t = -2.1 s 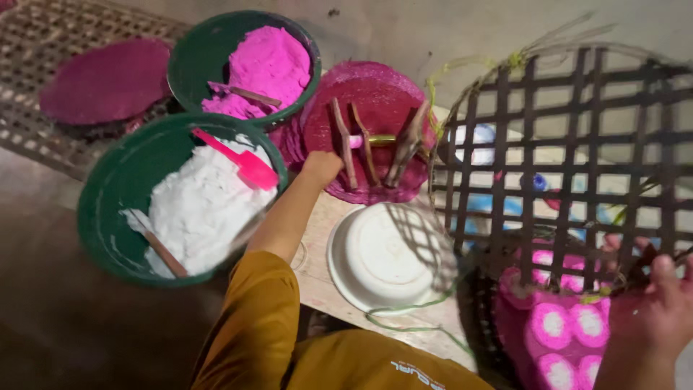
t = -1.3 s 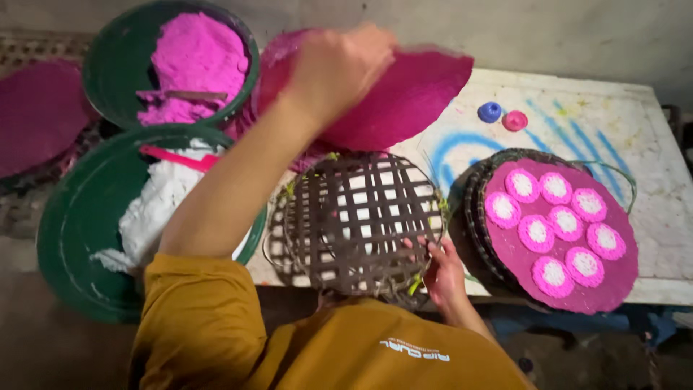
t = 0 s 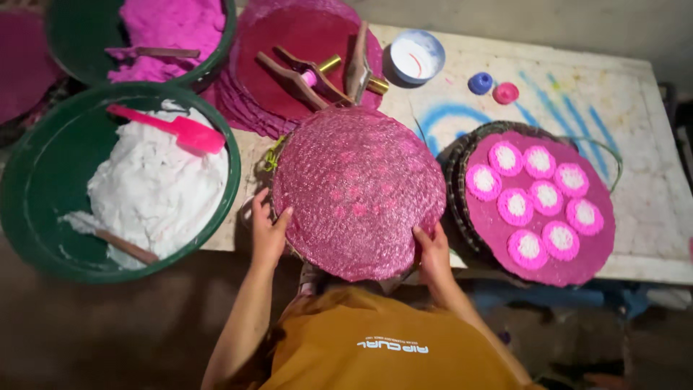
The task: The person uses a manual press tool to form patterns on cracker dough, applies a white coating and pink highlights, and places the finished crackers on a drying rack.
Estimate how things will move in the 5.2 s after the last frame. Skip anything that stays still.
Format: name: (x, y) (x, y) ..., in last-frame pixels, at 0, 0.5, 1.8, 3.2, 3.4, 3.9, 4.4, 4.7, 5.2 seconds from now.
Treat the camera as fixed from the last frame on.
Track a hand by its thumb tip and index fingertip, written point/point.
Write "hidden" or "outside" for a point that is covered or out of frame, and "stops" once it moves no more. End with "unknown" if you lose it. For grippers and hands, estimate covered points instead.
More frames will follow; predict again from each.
round woven bamboo tray: (355, 195) (335, 177) stops
round pink mesh liner: (358, 193) (230, 158) stops
wooden dough press with white plunger: (360, 67) (360, 67) (323, 197) (8, 183) (31, 180) (33, 168) (97, 178) (106, 172) (113, 163)
wooden-handled knife with white dough: (115, 241) (115, 241) (115, 241) (107, 204) (120, 184) (162, 197) (117, 152) (49, 172) (32, 162)
left hand: (289, 211)/(270, 190) (254, 217)/(254, 205) (310, 241)/(303, 208) (19, 190)/outside (23, 165)/outside (25, 158)/outside (78, 182)/(14, 132) (101, 182)/(61, 137) (91, 159)/(57, 123)
right hand: (417, 230)/(420, 214) (390, 147)/(400, 130) (349, 233)/(347, 189) (96, 193)/(104, 192) (131, 185)/(131, 178) (170, 200)/(157, 196) (140, 149)/(140, 145) (78, 162)/(60, 154) (72, 165)/(63, 154)

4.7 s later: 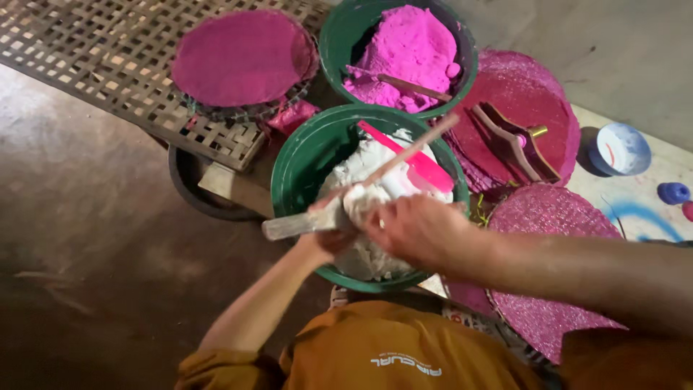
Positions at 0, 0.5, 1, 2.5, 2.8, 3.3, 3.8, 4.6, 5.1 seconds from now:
wooden dough press with white plunger: (352, 206) (355, 198) (353, 197) (294, 156) (310, 145) (316, 143) (486, 219) (639, 306) (628, 289)
wooden-handled knife with white dough: (374, 219) (373, 209) (374, 204) (404, 169) (362, 192) (369, 195) (327, 247) stops
left hand: (374, 226)/(361, 177) (369, 201)/(358, 162) (361, 209)/(348, 160) (317, 166)/(305, 138) (320, 152)/(288, 112) (321, 142)/(294, 109) (427, 259)/(439, 253) (616, 322)/(619, 296) (541, 216)/(571, 206)
right hand: (410, 222)/(385, 205) (407, 224)/(398, 209) (399, 221)/(394, 210) (430, 203)/(412, 181) (383, 217)/(372, 186) (389, 220)/(380, 197) (589, 200)/(567, 132) outside/(662, 290) (668, 301)/(611, 323)

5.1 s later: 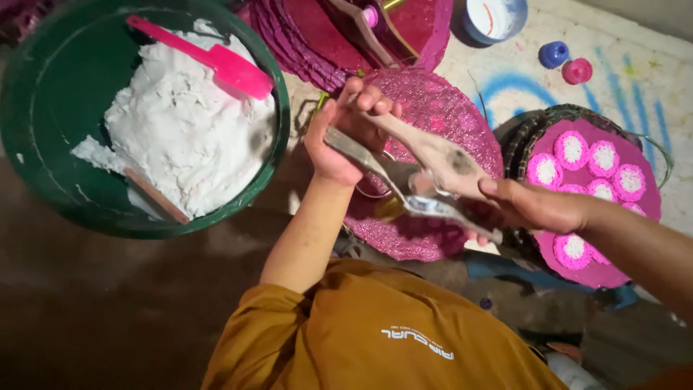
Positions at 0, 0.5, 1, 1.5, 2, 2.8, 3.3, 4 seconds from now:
wooden dough press with white plunger: (435, 179) (394, 162) (393, 146) (469, 168) (554, 180) (528, 189) (419, 144) (401, 131)
thin white ring mold: (375, 175) (375, 175) (375, 175) (375, 175) (379, 148) (377, 158) stops
left hand: (320, 108)/(352, 88) (293, 104)/(308, 106) (293, 83)/(311, 89) (364, 150)/(371, 113) (381, 179)/(367, 106) (376, 186)/(378, 180) (307, 60)/(340, 78) (302, 69)/(324, 88)
right hand: (480, 183)/(444, 213) (435, 173)/(447, 215) (423, 165)/(430, 180) (510, 182)/(492, 211) (614, 227)/(517, 214) (575, 236)/(498, 210) (451, 154)/(451, 193) (425, 144)/(438, 156)

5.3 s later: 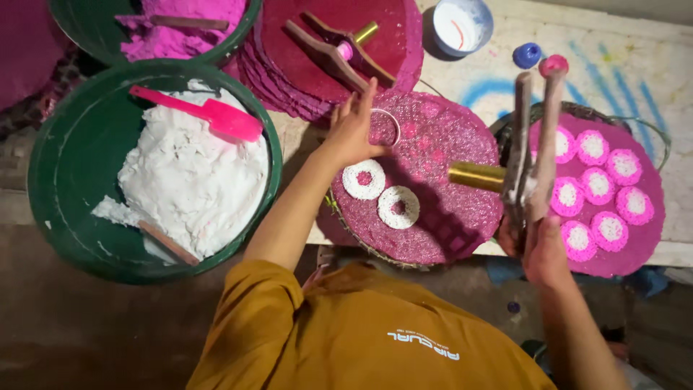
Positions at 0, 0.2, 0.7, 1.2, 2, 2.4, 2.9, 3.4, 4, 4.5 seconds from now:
wooden dough press with white plunger: (527, 184) (483, 205) outside (114, 288) (33, 190) (14, 184) (46, 186) (126, 182) (114, 178) (101, 177)
wooden-handled knife with white dough: (158, 236) (158, 236) (158, 236) (156, 209) (154, 168) (164, 175) (184, 187) (150, 187) (140, 182) (120, 181)
left hand: (399, 158)/(379, 75) (437, 225)/(446, 140) (407, 359)/(418, 344) (128, 321)/(163, 283) (74, 187)/(42, 178) (56, 179)/(31, 171) (64, 178)/outside (151, 197)/(126, 156) (135, 188)/(109, 148) (127, 195)/(75, 140)
right hand: (559, 221)/(507, 223) (526, 272)/(510, 245) outside/(511, 386) (318, 250)/(317, 235) (153, 185)/(151, 177) (154, 199)/(158, 196) (151, 200)/(150, 189) (129, 202)/(109, 191) (137, 212)/(101, 187) (82, 209)/(55, 186)

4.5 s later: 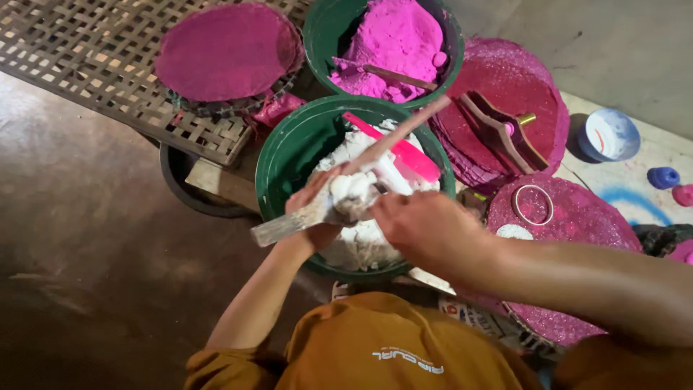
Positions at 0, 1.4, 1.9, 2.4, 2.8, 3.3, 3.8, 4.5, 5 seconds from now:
round woven bamboo tray: (561, 274) (561, 274) (561, 274) (561, 274) (561, 274) (532, 271) (565, 282) stops
round pink mesh liner: (563, 260) (563, 260) (563, 260) (563, 260) (563, 260) (538, 271) (569, 279) stops
wooden dough press with white plunger: (346, 195) (317, 155) (322, 125) (526, 320) (620, 350) (652, 315) (670, 315) (622, 275) (575, 230)
thin white ring mold: (533, 205) (533, 205) (533, 205) (533, 205) (533, 205) (533, 205) (535, 251) stops
wooden-handled knife with white dough: (374, 204) (373, 178) (357, 234) (321, 268) stops
left hand: (356, 214)/(344, 163) (330, 155)/(306, 123) (326, 175)/(329, 159) (493, 286)/(506, 305) (593, 361)/(609, 337) (500, 208)/(490, 195) (507, 279)/(516, 263) (561, 193)/(609, 179) (498, 167)/(515, 166)
right hand: (406, 223)/(392, 201) (385, 199)/(379, 175) (393, 221)/(386, 179) (606, 369)/(649, 354) outside outside/(634, 344) (662, 379)/(637, 324) (668, 305)/(593, 322) (615, 248)/(595, 291)

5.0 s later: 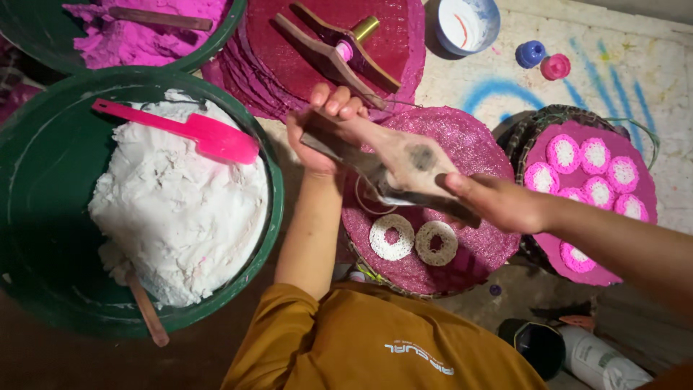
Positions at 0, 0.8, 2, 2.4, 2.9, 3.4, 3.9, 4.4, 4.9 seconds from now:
round woven bamboo tray: (428, 204) (428, 204) (429, 208) (412, 192) (421, 188) stops
round pink mesh liner: (430, 200) (430, 200) (433, 205) (414, 189) (424, 186) stops
wooden dough press with white plunger: (406, 168) (395, 160) (623, 272) (625, 274) (574, 234) (445, 215) (393, 179) (404, 166) (429, 188)
thin white ring mold: (378, 192) (378, 192) (378, 192) (378, 192) (391, 177) (378, 194) stops
left hand: (294, 115)/(316, 107) (291, 100)/(316, 103) (409, 142)/(399, 120) (344, 155)/(341, 142) (377, 213)/(383, 197) (370, 171)/(395, 137) (275, 118)/(309, 137) (296, 100)/(322, 123) (339, 132)/(366, 134)
right hand: (451, 177)/(449, 216) (429, 182)/(434, 205) (652, 347)/(569, 278) (649, 342)/(570, 277) (608, 302)/(529, 250) (495, 239)/(454, 240) (429, 192)/(433, 214) (430, 183)/(437, 187) (472, 192)/(476, 221)

